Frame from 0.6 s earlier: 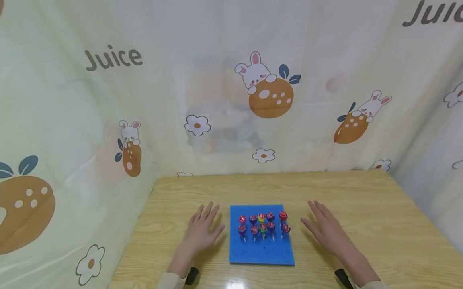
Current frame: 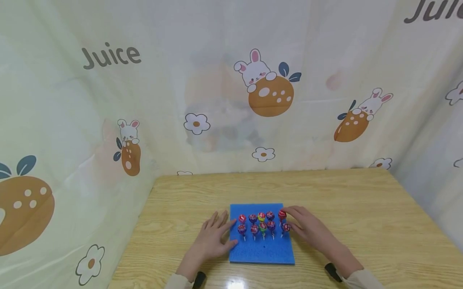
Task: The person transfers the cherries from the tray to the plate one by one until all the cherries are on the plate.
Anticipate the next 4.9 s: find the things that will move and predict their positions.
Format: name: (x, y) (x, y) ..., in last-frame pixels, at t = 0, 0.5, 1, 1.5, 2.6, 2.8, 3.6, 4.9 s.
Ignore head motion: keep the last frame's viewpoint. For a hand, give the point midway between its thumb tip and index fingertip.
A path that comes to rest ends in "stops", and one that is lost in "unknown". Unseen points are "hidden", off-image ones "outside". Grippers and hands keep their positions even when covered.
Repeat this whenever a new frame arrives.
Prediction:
red lollipop: (282, 216) (282, 215) (282, 215) (286, 209) (307, 222) stops
right hand: (290, 214) (289, 214) (288, 214) (292, 207) (312, 220) (312, 220) (310, 215) (290, 226)

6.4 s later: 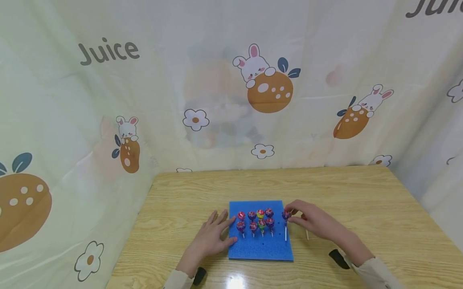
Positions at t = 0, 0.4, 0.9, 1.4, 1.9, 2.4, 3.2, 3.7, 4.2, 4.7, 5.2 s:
purple lollipop: (287, 215) (288, 215) (294, 214) (300, 216) (309, 216) (315, 218) stops
right hand: (291, 213) (293, 212) (300, 212) (304, 214) (313, 214) (319, 216) (319, 217) (319, 215) (317, 213) (314, 209) (309, 209)

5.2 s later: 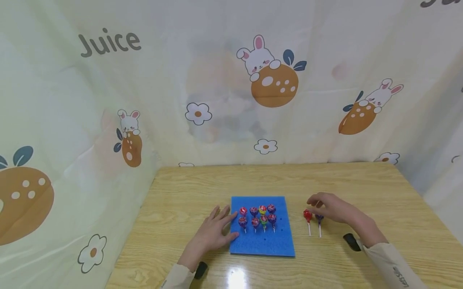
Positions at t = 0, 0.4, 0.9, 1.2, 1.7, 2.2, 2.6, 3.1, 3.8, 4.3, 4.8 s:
right hand: (312, 206) (308, 205) (301, 205) (295, 205) (287, 207) (280, 205) (279, 207) (277, 208) (278, 207) (279, 205) (282, 204)

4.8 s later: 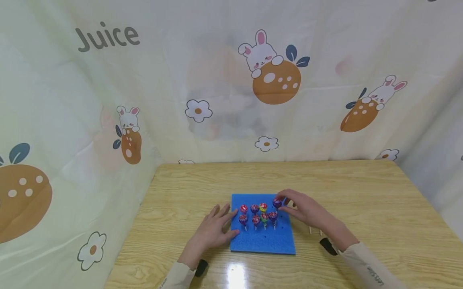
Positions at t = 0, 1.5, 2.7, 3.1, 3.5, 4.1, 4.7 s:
purple lollipop: (277, 203) (288, 208) (311, 208) (319, 206) (326, 207) (331, 213) (330, 214)
right hand: (283, 203) (294, 208) (316, 207) (324, 205) (330, 207) (336, 211) (335, 213)

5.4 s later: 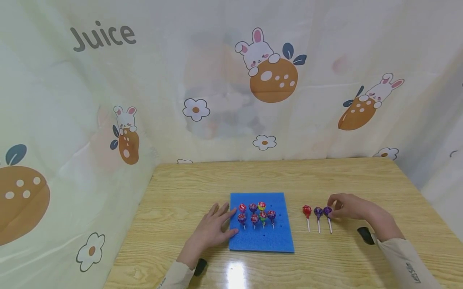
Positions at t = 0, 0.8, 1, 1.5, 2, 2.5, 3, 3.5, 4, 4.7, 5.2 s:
right hand: (332, 209) (323, 203) (317, 199) (296, 201) (285, 209) (278, 214) (278, 214) (279, 214) (279, 214) (280, 213) (281, 207)

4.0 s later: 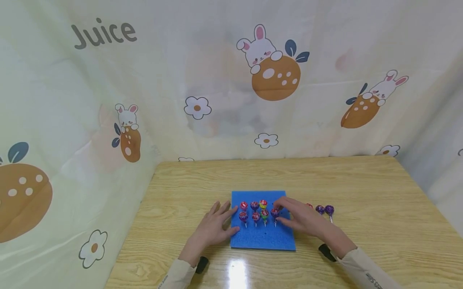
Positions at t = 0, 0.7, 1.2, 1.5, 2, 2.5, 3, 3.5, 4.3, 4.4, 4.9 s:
purple lollipop: (275, 213) (275, 211) (276, 206) (278, 206) (281, 210) (288, 212) (297, 209) (306, 209) (319, 209) (321, 210) (330, 210)
right hand: (281, 212) (281, 211) (283, 206) (284, 206) (287, 208) (294, 210) (303, 207) (311, 207) (324, 207) (327, 207) (335, 207)

